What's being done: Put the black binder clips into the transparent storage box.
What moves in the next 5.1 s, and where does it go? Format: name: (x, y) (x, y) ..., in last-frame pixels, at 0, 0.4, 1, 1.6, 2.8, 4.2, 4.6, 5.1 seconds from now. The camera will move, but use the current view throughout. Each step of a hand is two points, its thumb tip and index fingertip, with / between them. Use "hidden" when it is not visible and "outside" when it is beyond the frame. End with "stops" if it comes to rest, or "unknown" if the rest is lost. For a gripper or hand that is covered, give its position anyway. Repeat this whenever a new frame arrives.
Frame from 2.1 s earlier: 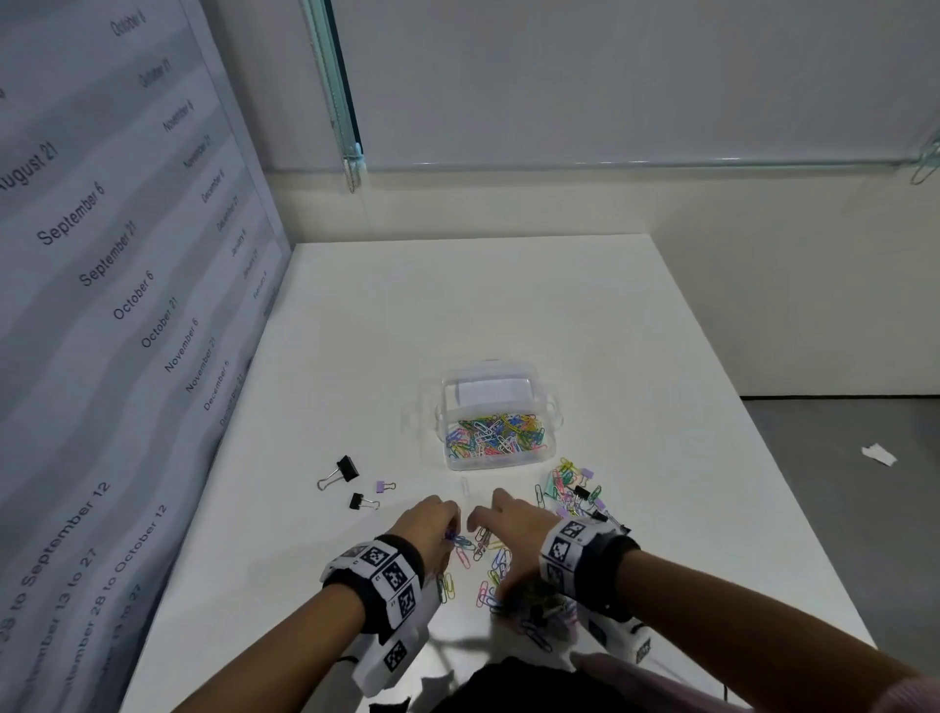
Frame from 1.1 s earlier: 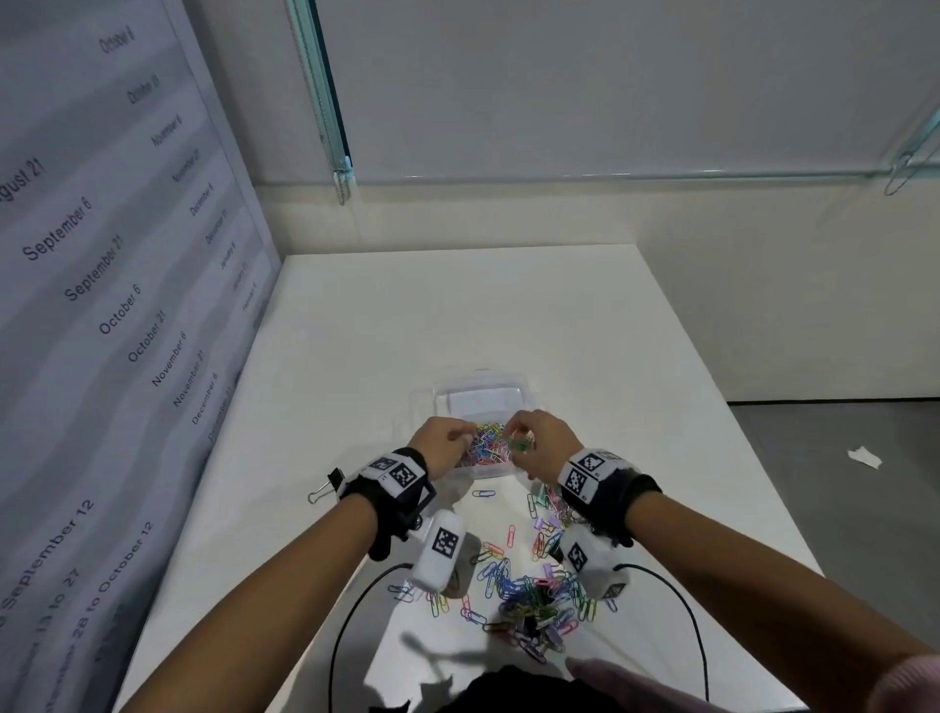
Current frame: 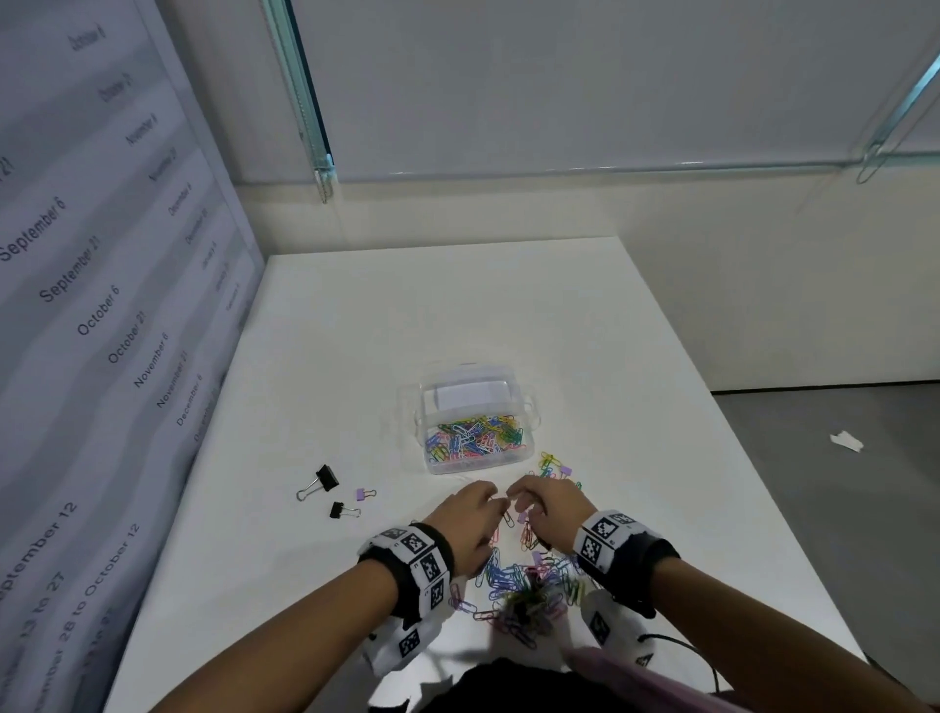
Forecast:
bunch of colored paper clips: (507, 559) (525, 561) (480, 559) (463, 548) (479, 544) (475, 432) hidden hidden
left hand: (486, 547)/(500, 504) (509, 552)/(519, 499) (448, 600)/(466, 520) (446, 561)/(457, 520) (471, 593)/(462, 518) (452, 421)/(450, 406) (454, 565)/(453, 488) (464, 548)/(468, 518)
right hand: (543, 509)/(509, 496) (547, 525)/(535, 511) (504, 516)/(489, 520) (483, 546)/(464, 520) (482, 564)/(475, 515) (500, 433)/(489, 425) (516, 571)/(486, 496) (477, 550)/(474, 530)

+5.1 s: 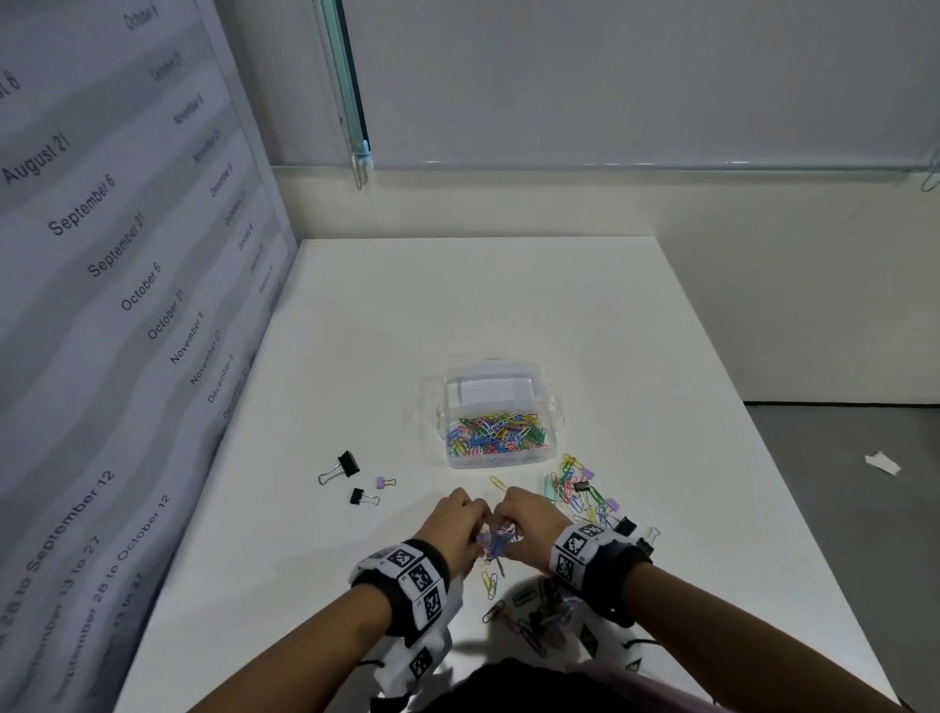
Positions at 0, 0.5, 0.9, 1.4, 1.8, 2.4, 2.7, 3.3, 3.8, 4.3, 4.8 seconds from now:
bunch of colored paper clips: (495, 540) (527, 505) (531, 422) hidden hidden hidden hidden hidden hidden hidden hidden
bunch of colored paper clips: hidden hidden (499, 554) (499, 554) (499, 553) (477, 556) (513, 538) (524, 428) hidden hidden hidden
left hand: (481, 544)/(486, 514) (455, 507)/(467, 513) (454, 508)/(469, 519) (466, 424)/(478, 434) (462, 435)/(472, 416) (442, 600)/(448, 535) (472, 555)/(483, 521) (484, 540)/(499, 522) (465, 556)/(457, 508) (466, 530)/(466, 488) (470, 533)/(460, 474)
right hand: (494, 548)/(491, 527) (525, 505)/(517, 503) (530, 422)/(523, 411) (516, 570)/(503, 515) (509, 579)/(492, 526) (472, 579)/(461, 556) (510, 543)/(497, 546) (518, 440)/(510, 422) (517, 481)/(497, 475) (520, 503)/(491, 482) (510, 546)/(494, 503)

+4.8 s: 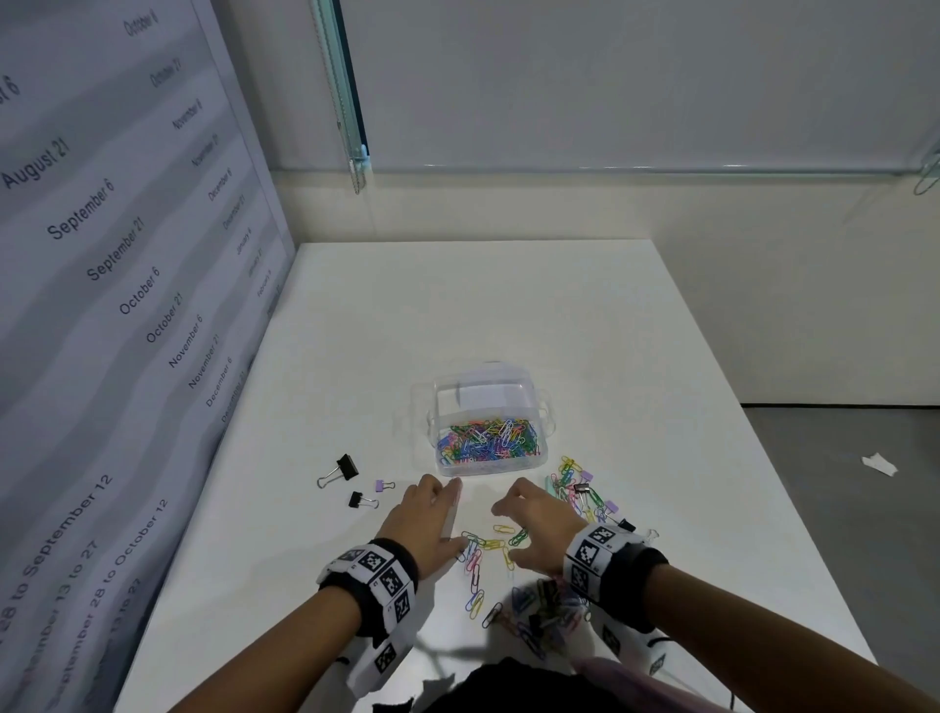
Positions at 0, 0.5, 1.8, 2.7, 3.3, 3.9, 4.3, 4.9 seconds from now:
bunch of colored paper clips: (485, 554) (479, 551) (491, 555) (493, 452) hidden hidden hidden hidden
left hand: (469, 536)/(458, 477) (478, 557)/(469, 515) (478, 567)/(478, 523) (462, 455)/(477, 458) (468, 464)/(479, 460) (488, 550)/(488, 518) (500, 563)/(479, 520) (470, 526)/(469, 522)
right hand: (509, 549)/(493, 505) (497, 541)/(487, 515) (502, 578)/(492, 541) (521, 458)/(509, 457) (523, 557)/(505, 506) (494, 551)/(488, 521) (507, 556)/(487, 511) (526, 547)/(517, 542)

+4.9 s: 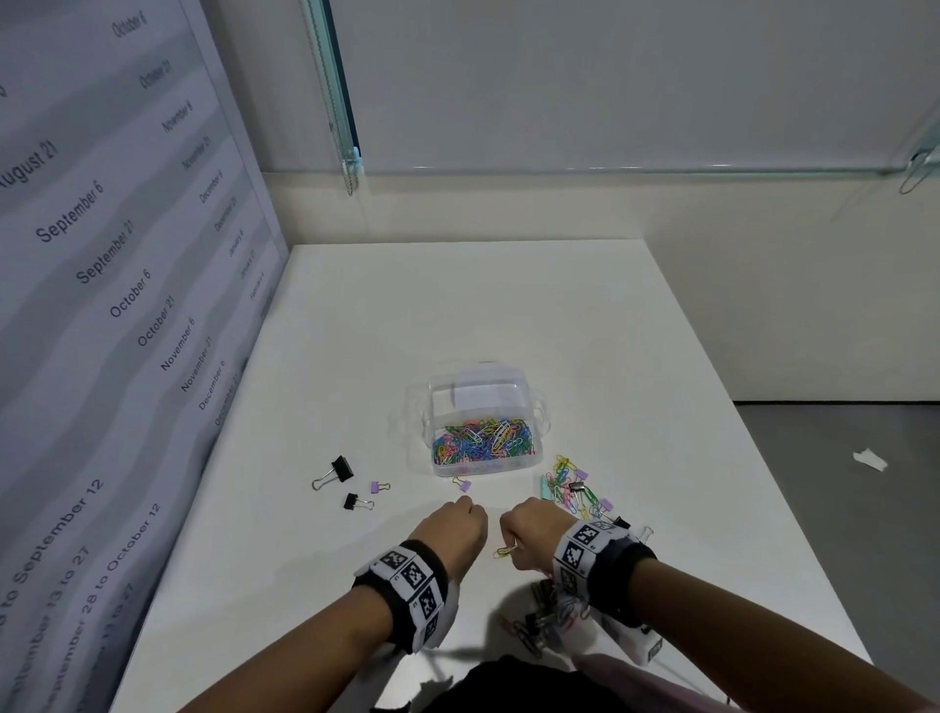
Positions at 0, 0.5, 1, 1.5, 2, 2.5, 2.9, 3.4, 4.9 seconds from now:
bunch of colored paper clips: (508, 550) (520, 468) hidden hidden hidden hidden hidden hidden hidden
bunch of colored paper clips: (543, 615) (543, 615) (543, 615) (578, 592) (568, 558) (576, 573) (605, 545) (546, 455) hidden
left hand: (466, 526)/(465, 522) (467, 475)/(471, 467) (481, 440)/(491, 436) (550, 595)/(549, 546) (508, 575)/(527, 531) (513, 559)/(518, 530) (474, 509)/(495, 503) (449, 508)/(475, 500) (467, 536)/(464, 526)
right hand: (521, 546)/(513, 541) (524, 488)/(517, 489) (547, 502)/(533, 486) (590, 616)/(574, 551) (566, 571)/(555, 530) (563, 572)/(561, 561) (594, 533)/(577, 540) (530, 450)/(518, 437) (571, 521)/(548, 518)

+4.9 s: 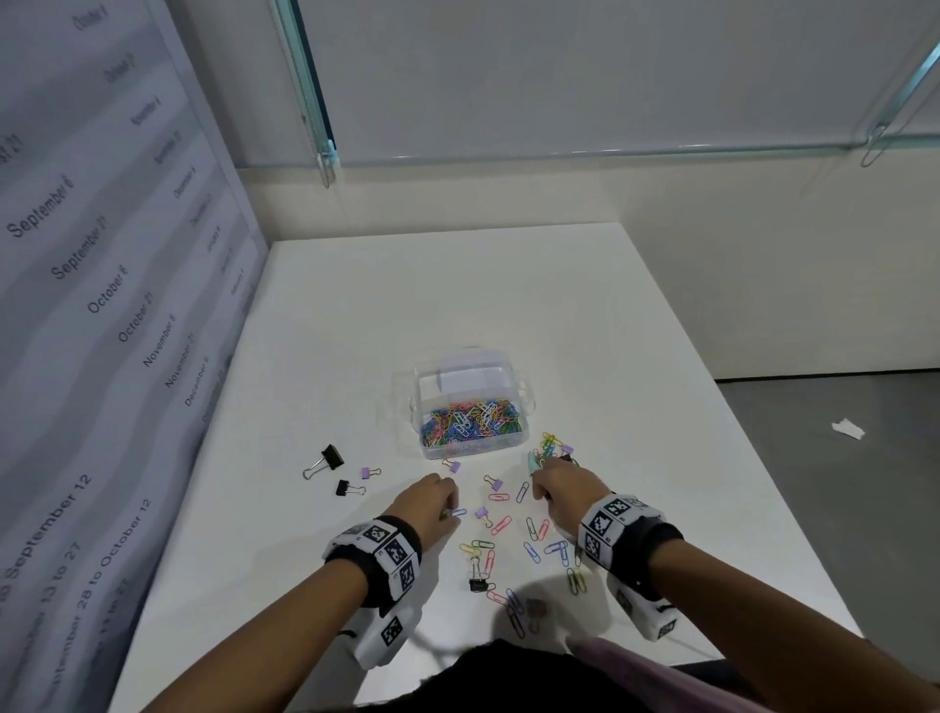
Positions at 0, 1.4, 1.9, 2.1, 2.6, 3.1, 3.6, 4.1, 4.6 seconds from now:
bunch of colored paper clips: (511, 537) (481, 523) (481, 533) (486, 533) (501, 514) (501, 399) hidden hidden hidden
left hand: (458, 514)/(455, 505) (461, 542)/(451, 488) (454, 553)/(453, 498) (466, 544)/(468, 515) (478, 559)/(474, 503) (501, 550)/(497, 492) (452, 564)/(465, 512) (487, 547)/(487, 507) (483, 511)/(488, 511)
right hand: (558, 493)/(537, 492) (495, 531)/(482, 495) (509, 561)/(492, 496) (484, 567)/(472, 499) (496, 516)/(490, 517) (498, 403)/(490, 396) (523, 505)/(503, 479) (513, 554)/(504, 496) (517, 517)/(508, 516)

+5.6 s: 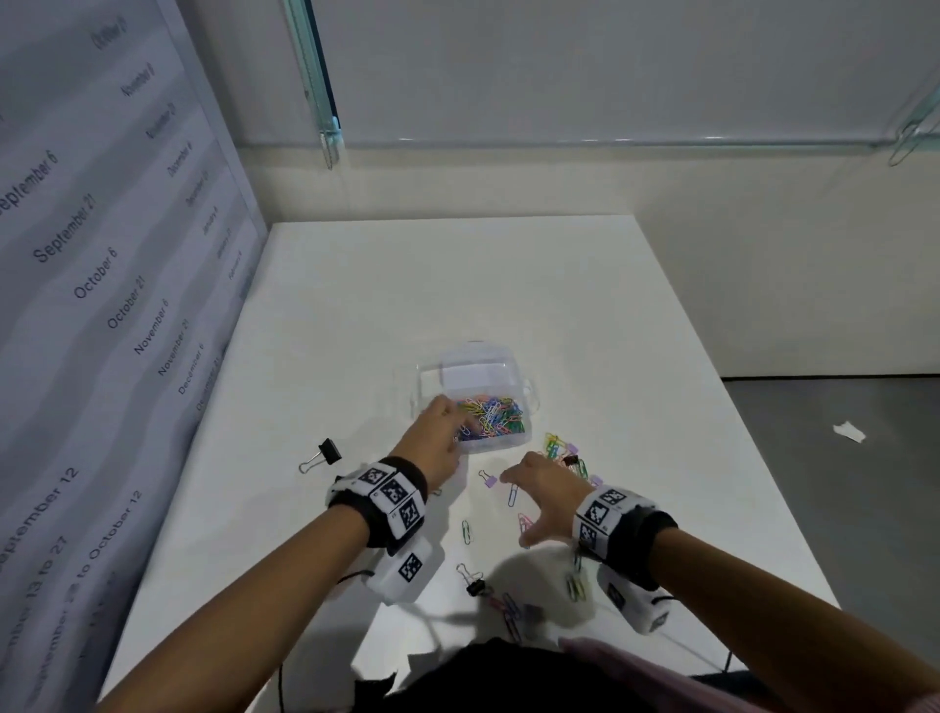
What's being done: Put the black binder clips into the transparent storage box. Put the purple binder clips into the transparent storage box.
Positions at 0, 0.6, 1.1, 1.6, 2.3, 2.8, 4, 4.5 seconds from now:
left hand: (451, 442)/(476, 428) (468, 526)/(469, 518) (504, 503)/(503, 505) (519, 525)/(526, 509) (520, 519)/(516, 511) (503, 519)/(500, 511) (478, 531)/(479, 527) (480, 524)/(485, 527)
right hand: (521, 541)/(503, 479) (524, 527)/(526, 510) (557, 518)/(545, 518) (539, 433)/(537, 428) (587, 532)/(569, 525) (563, 550)/(564, 545) (576, 566)/(586, 541) (565, 568)/(559, 560)

